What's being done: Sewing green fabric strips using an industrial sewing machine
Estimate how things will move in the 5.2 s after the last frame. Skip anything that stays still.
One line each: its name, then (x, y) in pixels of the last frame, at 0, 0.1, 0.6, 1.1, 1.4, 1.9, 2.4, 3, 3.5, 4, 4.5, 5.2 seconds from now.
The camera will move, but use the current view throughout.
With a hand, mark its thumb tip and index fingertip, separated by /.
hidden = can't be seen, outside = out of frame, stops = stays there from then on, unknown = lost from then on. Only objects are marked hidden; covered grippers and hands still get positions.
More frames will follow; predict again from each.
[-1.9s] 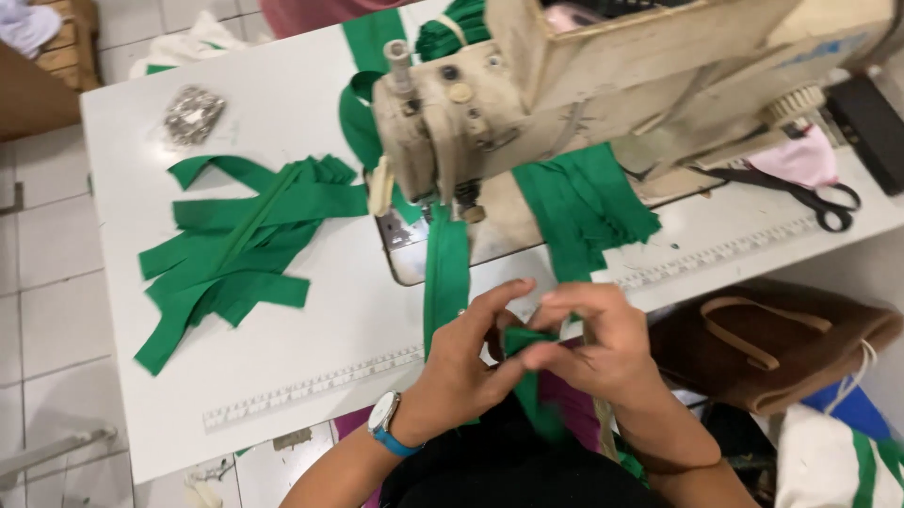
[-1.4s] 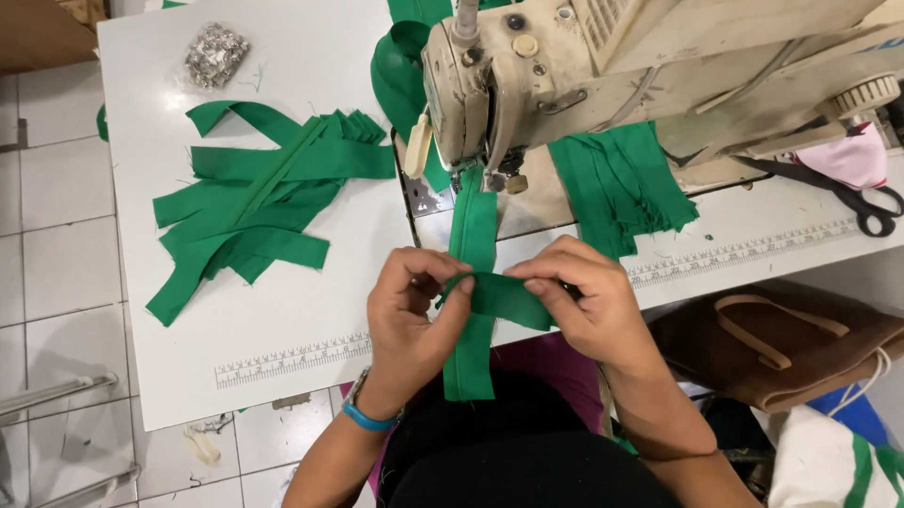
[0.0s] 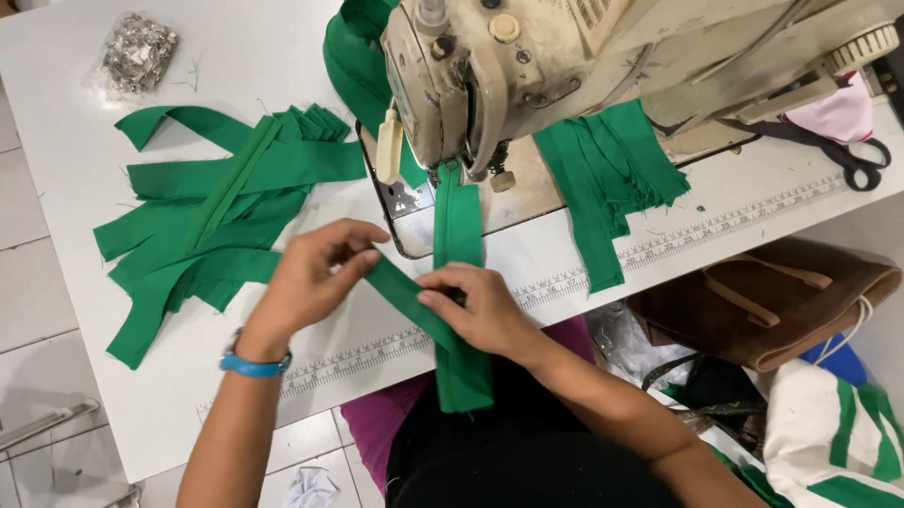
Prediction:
green fabric strip with zipper: (460, 254) (460, 254) (460, 254) (460, 254) (460, 254) (499, 266) (492, 261) stops
plain green fabric strip: (424, 310) (453, 316) (482, 295) (474, 294) (474, 290) (472, 295) (462, 284) (459, 274) stops
left hand: (373, 256)/(387, 236) (404, 264)/(407, 245) (447, 201)/(448, 194) (446, 200)/(453, 188) (448, 191)/(444, 197) (458, 224)/(448, 199) (445, 215)/(436, 192) (442, 202)/(427, 185) (442, 207)/(427, 184) stops
right hand: (421, 295)/(413, 288) (448, 306)/(439, 279) (467, 265)/(455, 253) (474, 280)/(459, 260) (474, 278)/(460, 256) (468, 227)/(473, 190) (442, 215)/(474, 155) (445, 203)/(477, 174) (442, 200)/(471, 172) (453, 196)/(498, 189) (724, 100)/(736, 98) (651, 165)/(655, 155)

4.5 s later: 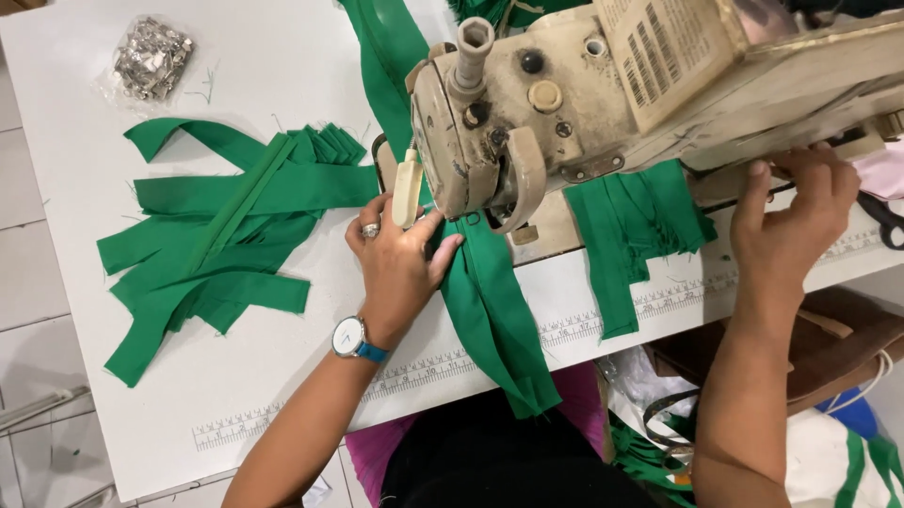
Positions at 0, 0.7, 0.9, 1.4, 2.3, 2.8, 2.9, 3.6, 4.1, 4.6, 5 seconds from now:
green fabric strip with zipper: (507, 299) (505, 302) (499, 293) (494, 279) (494, 278) (495, 266) (495, 258) (492, 249) (498, 274) (495, 262) (490, 243)
plain green fabric strip: (472, 313) (472, 316) (470, 325) (458, 318) (467, 304) (474, 296) (470, 290) (460, 274) (466, 270) (451, 245) (437, 219)
left hand: (459, 239)/(441, 218) (461, 240)/(441, 213) (441, 242)/(452, 220) (446, 267)/(468, 256) (469, 273)/(467, 269) (465, 264)/(470, 251) (465, 259)/(468, 246) (447, 236)/(461, 225) (472, 273)/(477, 264) (479, 279)/(473, 276) (468, 250)/(465, 246)
right hand: (763, 162)/(776, 160) (679, 226)/(685, 217) (501, 322)/(479, 322) (477, 325)/(474, 334) (479, 344)/(486, 332) (489, 328)/(500, 323) (486, 324)/(498, 316) (476, 286)/(486, 270) (506, 304)/(498, 316) (490, 347)/(492, 331) (482, 314)/(489, 305)

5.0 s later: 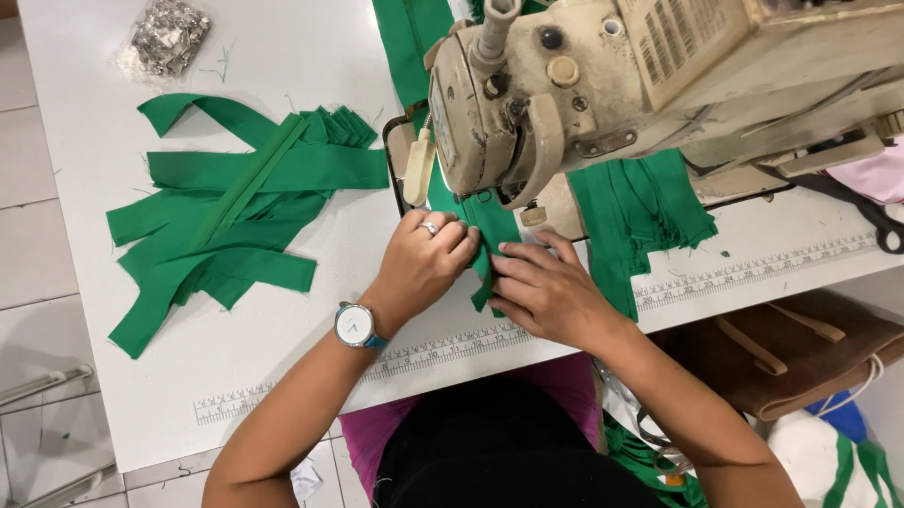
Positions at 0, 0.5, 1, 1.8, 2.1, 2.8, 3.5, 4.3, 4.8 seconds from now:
green fabric strip with zipper: (499, 229) (497, 223) (496, 231) (490, 217) (491, 216) (488, 213) (485, 209) stops
left hand: (476, 236)/(473, 232) (477, 238)/(476, 237) (476, 259)/(472, 254) (473, 241)/(470, 235) (470, 229)/(472, 224) (469, 233)/(469, 226) (482, 237)/(481, 236) (454, 227)/(459, 227) (461, 239)/(465, 235)
right hand: (488, 298)/(495, 289) (483, 294)/(489, 282) (490, 302)/(493, 288) (481, 288)/(493, 273) (483, 288)/(489, 270) (486, 283)/(481, 261) (482, 265)/(485, 250) (477, 233)/(469, 233) (475, 239)/(471, 239)

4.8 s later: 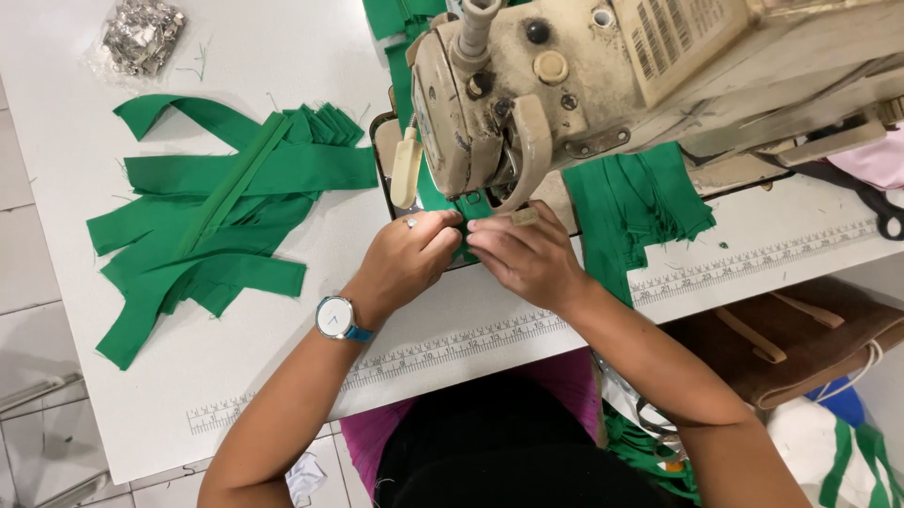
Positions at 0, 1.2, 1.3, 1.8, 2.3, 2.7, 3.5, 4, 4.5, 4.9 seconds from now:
green fabric strip with zipper: (475, 207) (479, 219) (479, 219) (473, 205) (421, 45) (408, 67) (404, 34) stops
plain green fabric strip: (432, 195) (439, 202) (438, 202) (431, 180) (395, 68) (381, 77) (377, 60) stops
left hand: (455, 238)/(459, 233) (453, 281)/(451, 267) (451, 280)/(452, 267) (440, 257)/(441, 246) (425, 228)/(433, 212) (425, 213)/(425, 200) unknown
right hand: (469, 237)/(465, 237) (480, 273)/(481, 272) (481, 276)/(480, 273) (480, 262)/(473, 257) (480, 238)/(470, 228) (482, 245)/(474, 226) (473, 238)/(471, 217) (472, 243)/(466, 224) (475, 238)/(470, 215) (500, 230)/(495, 223)

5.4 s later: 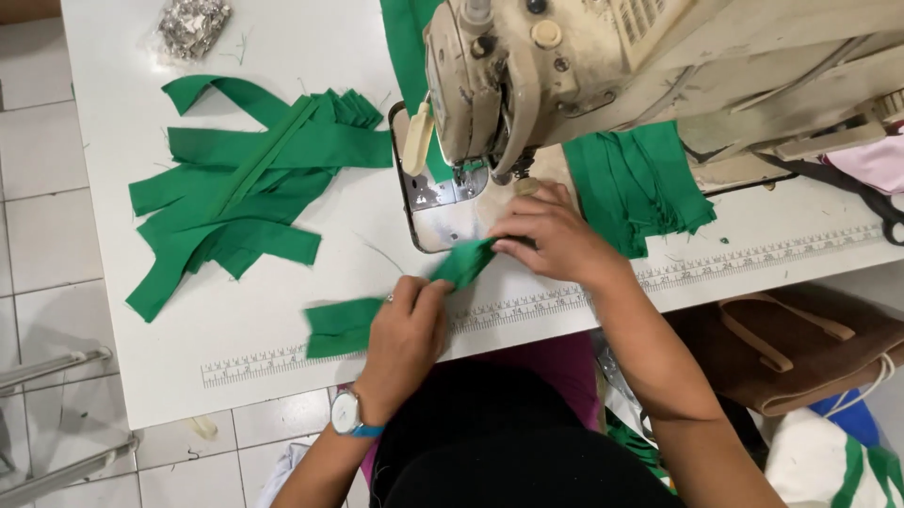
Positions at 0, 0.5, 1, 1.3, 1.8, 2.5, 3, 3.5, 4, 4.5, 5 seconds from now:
green fabric strip with zipper: (438, 279) (477, 263) (479, 274) (491, 279) (526, 271) (519, 274) (511, 250) stops
plain green fabric strip: hidden hidden (670, 181) (673, 179) (713, 227) (591, 346) (510, 306) (505, 317) (497, 320) (500, 310) (490, 319)
left hand: (440, 300)/(449, 289) (450, 265)/(455, 250) (470, 269)/(486, 234) (497, 265)/(488, 219) (533, 302)/(539, 255) (525, 296)/(539, 266) (487, 301)/(478, 273) (468, 289)/(461, 278) (459, 311)/(472, 293) (441, 286)/(442, 276) (452, 239)/(463, 222)
right hand: (495, 245)/(497, 243) (552, 178)/(543, 175) (675, 226)/(689, 193) (695, 214)/(695, 203) (784, 224)/(787, 202) (589, 337)/(627, 257) (534, 321)/(544, 279) (528, 309)/(521, 293) (505, 321)/(499, 299) (489, 295)/(487, 294) (480, 298)/(478, 272)

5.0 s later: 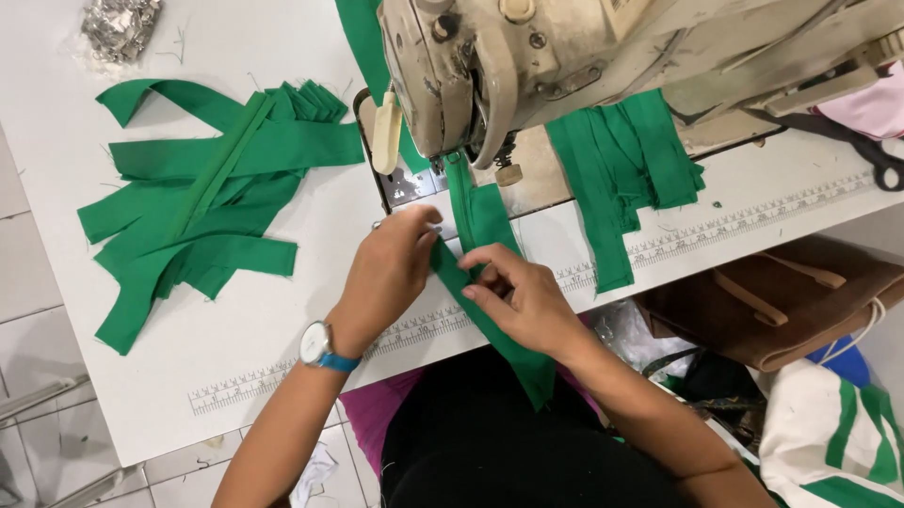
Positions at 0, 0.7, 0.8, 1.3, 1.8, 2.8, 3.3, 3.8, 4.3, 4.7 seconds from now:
green fabric strip with zipper: (489, 233) (489, 233) (518, 290) (512, 282) (506, 274) (497, 269) (500, 276) stops
plain green fabric strip: (480, 313) (482, 307) (487, 311) (478, 301) (471, 294) (461, 285) (465, 289) (464, 291) stops
left hand: (432, 233)/(441, 214) (455, 210)/(457, 208) (466, 222)/(460, 210) (466, 228)/(455, 203) (456, 216)/(447, 187) (450, 202)/(436, 175) (458, 216)/(445, 191) (457, 212)/(443, 187) (437, 193)/(435, 182) (442, 197)/(436, 196)
right hand: (468, 292)/(464, 265) (477, 267)/(475, 241) (477, 240)/(472, 209) (487, 256)/(462, 189) (465, 243)/(460, 174) (456, 231)/(466, 148) (459, 192)/(462, 159) (448, 188)/(464, 131) (455, 194)/(460, 143) (449, 191)/(455, 133)

